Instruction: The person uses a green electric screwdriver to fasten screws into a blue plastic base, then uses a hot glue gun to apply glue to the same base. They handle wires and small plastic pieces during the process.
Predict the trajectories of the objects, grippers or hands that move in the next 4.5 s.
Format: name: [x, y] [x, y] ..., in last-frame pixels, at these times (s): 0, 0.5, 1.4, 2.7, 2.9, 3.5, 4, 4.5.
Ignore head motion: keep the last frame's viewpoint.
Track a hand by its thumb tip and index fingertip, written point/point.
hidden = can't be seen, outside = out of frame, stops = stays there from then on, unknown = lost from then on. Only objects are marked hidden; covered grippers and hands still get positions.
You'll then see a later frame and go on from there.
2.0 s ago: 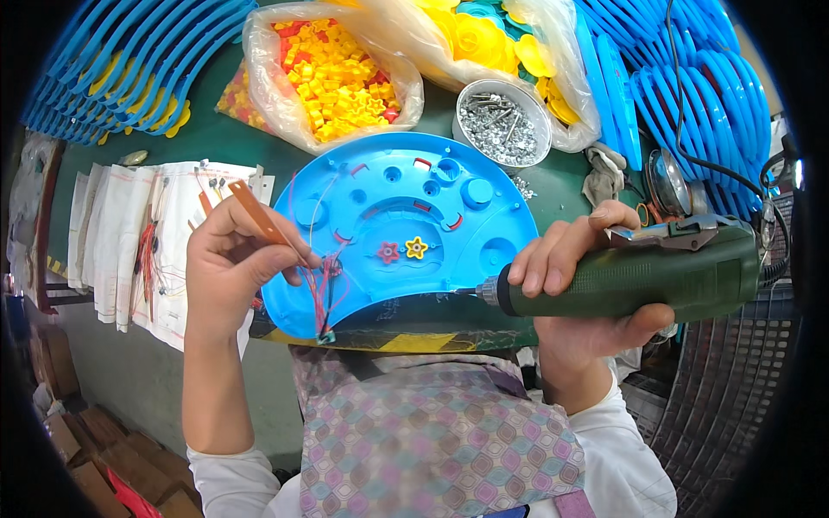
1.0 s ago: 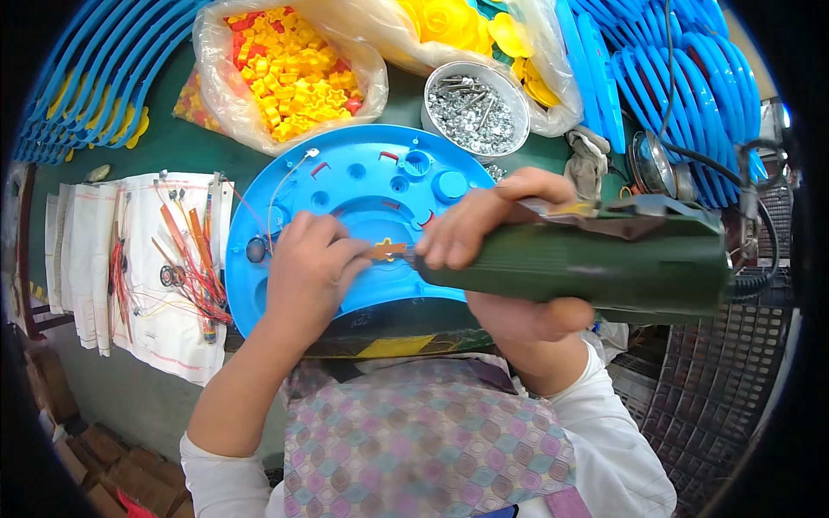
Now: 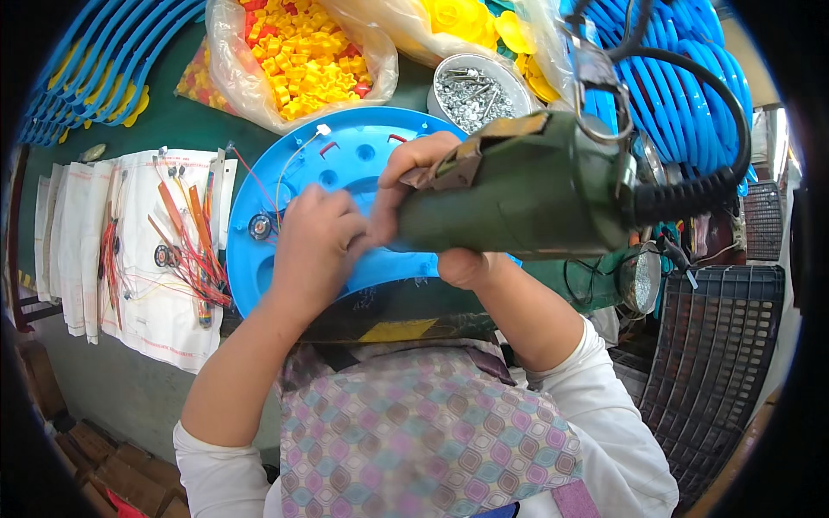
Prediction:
green electric screwdriver: [512, 192] [604, 306] [612, 301] [576, 209] [548, 196] [496, 191] [473, 184] [568, 184]
left hand: [368, 242]/[360, 237] [368, 237]/[368, 225] [403, 285]/[408, 272] [389, 244]/[380, 234] [369, 246]/[355, 236] [347, 254]/[336, 241] [326, 248]/[332, 217] [262, 252]/[261, 225]
right hand: [455, 259]/[384, 144] [612, 383]/[507, 225] [651, 376]/[580, 228] [629, 310]/[484, 137] [620, 307]/[446, 125] [540, 317]/[365, 148] [492, 271]/[364, 147] [658, 245]/[502, 110]

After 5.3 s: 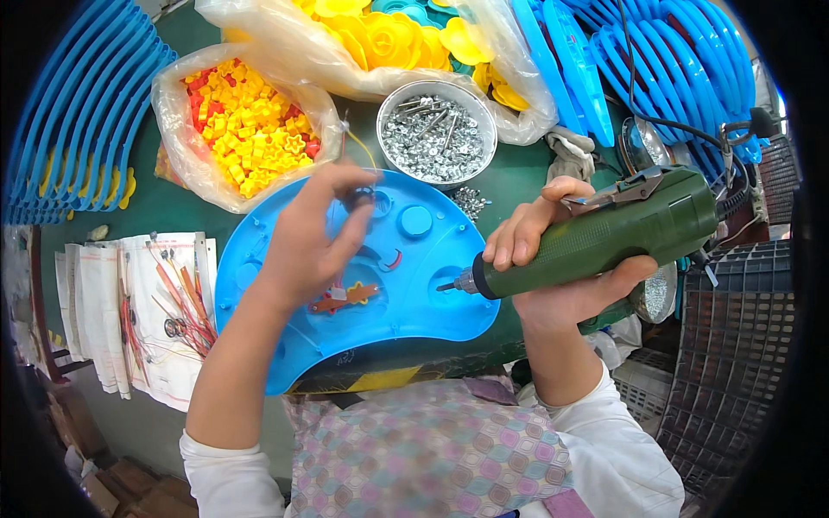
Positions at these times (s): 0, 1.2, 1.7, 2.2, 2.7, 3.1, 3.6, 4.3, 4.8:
green electric screwdriver: [598, 233] [590, 226] [594, 222] [636, 224] [597, 178] [636, 225] [631, 264] [591, 293] [573, 289]
left hand: [368, 210]/[366, 182] [373, 221]/[370, 196] [375, 220]/[378, 200] [372, 221]/[377, 191] [433, 262]/[443, 246] [450, 252]/[452, 224] [448, 283]/[449, 269] [421, 307]/[419, 300] [435, 299]/[438, 291]
right hand: [671, 284]/[552, 177] [654, 265]/[514, 195] [661, 258]/[523, 186] [637, 250]/[597, 161] [592, 195]/[556, 130] [682, 279]/[622, 159] [679, 330]/[607, 204] [602, 369]/[525, 238] [574, 334]/[522, 240]

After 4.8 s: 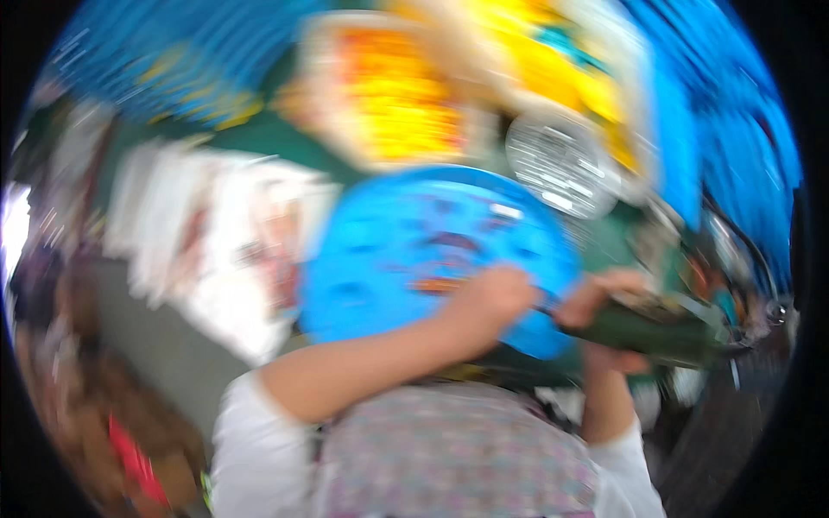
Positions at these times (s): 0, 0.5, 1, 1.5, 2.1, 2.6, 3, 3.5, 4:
green electric screwdriver: [641, 330] [619, 304] [581, 311] [520, 339] [457, 358] [448, 361] [430, 346] [411, 318] [397, 288]
left hand: [516, 312]/[521, 305] [516, 297]/[520, 287] [447, 299]/[464, 283] [394, 327]/[389, 308] [370, 324]/[357, 307] [366, 323]/[352, 306] [366, 321]/[352, 300] [378, 342]/[351, 329] [377, 340]/[354, 327]
right hand: [630, 368]/[614, 279] [683, 348]/[631, 245] [610, 355]/[552, 222] [582, 416]/[468, 252] [511, 468]/[403, 276] [503, 475]/[392, 289] [482, 467]/[384, 267] [387, 384]/[373, 246] [364, 362]/[331, 265]

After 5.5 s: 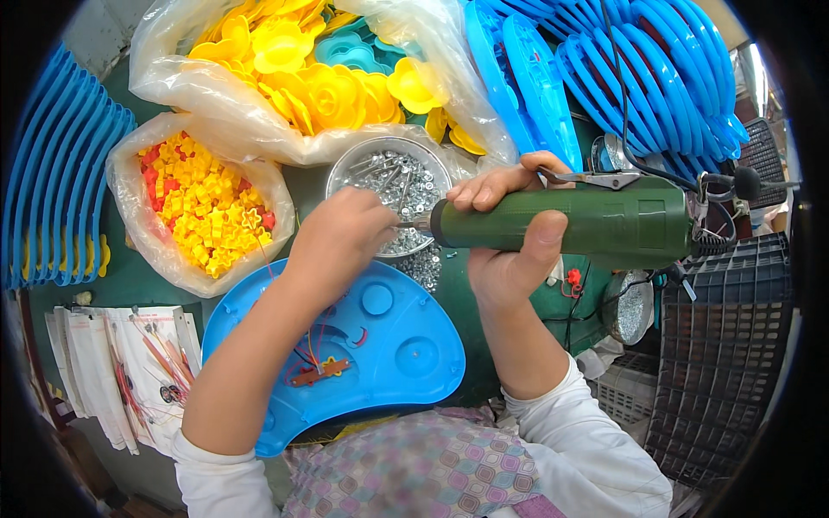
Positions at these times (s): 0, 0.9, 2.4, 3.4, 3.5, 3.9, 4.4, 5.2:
green electric screwdriver: [563, 220] [494, 254] [457, 257] [361, 301] [361, 300] [375, 293] [367, 292] [365, 295]
left hand: [391, 238]/[389, 229] [338, 298]/[322, 296] [343, 301]/[333, 288] [332, 309]/[320, 295] [331, 311]/[317, 298] [317, 307]/[306, 293] [325, 305]/[315, 293] [318, 304]/[310, 290]
right hand: [566, 223]/[524, 151] [520, 258]/[457, 175] [422, 279]/[412, 189] [371, 338]/[344, 197] [369, 336]/[340, 201] [360, 321]/[347, 194] [370, 319]/[353, 197] [375, 324]/[357, 199]

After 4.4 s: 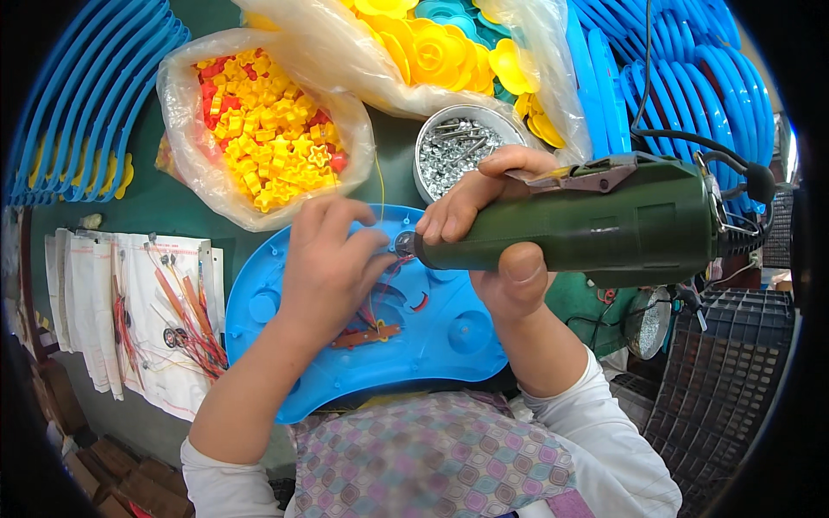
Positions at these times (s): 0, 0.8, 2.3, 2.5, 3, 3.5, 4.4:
green electric screwdriver: [570, 227] [574, 231] [601, 189] [617, 202] stops
left hand: [383, 262]/[379, 247] [374, 260]/[372, 243] [329, 280]/[329, 277] [312, 311]/[306, 309] [330, 288]/[346, 303] [317, 298]/[314, 286] [311, 284]/[303, 280]
right hand: [531, 263]/[482, 148] [535, 269]/[487, 150] [550, 236]/[601, 208] [353, 324]/[364, 293] [350, 283]/[330, 273] [344, 297]/[331, 286] [376, 262]/[366, 254]

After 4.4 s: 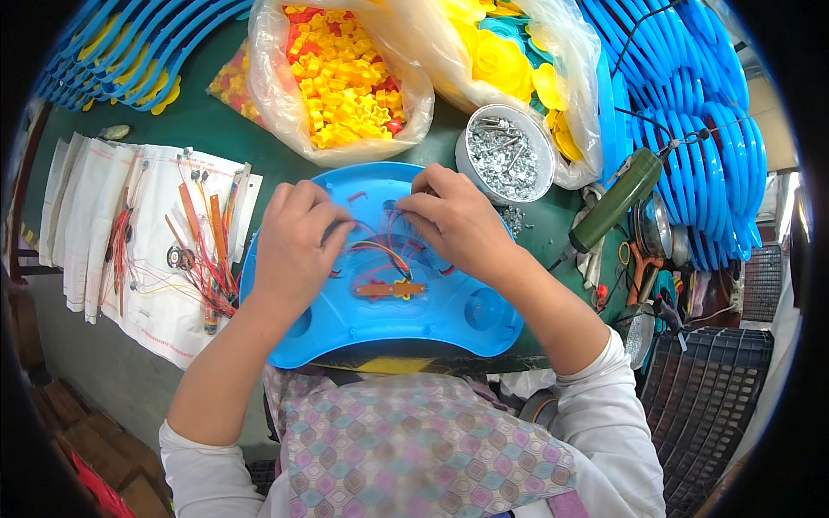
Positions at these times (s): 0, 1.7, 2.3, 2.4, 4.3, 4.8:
blue plastic base: [386, 262] [400, 263] [380, 188] [350, 152] hidden hidden
orange circuit board with wires and speaker: [389, 290] [389, 290] [391, 239] [368, 209] hidden hidden
left hand: [346, 229]/[340, 222] [289, 236]/[304, 199] [174, 271]/[167, 223] [143, 265]/[136, 213] unknown
right hand: [411, 221]/[404, 211] [443, 255]/[432, 234] [540, 274]/[547, 257] [547, 277]/[555, 261] [353, 193]/[348, 164] [611, 175]/[624, 156]

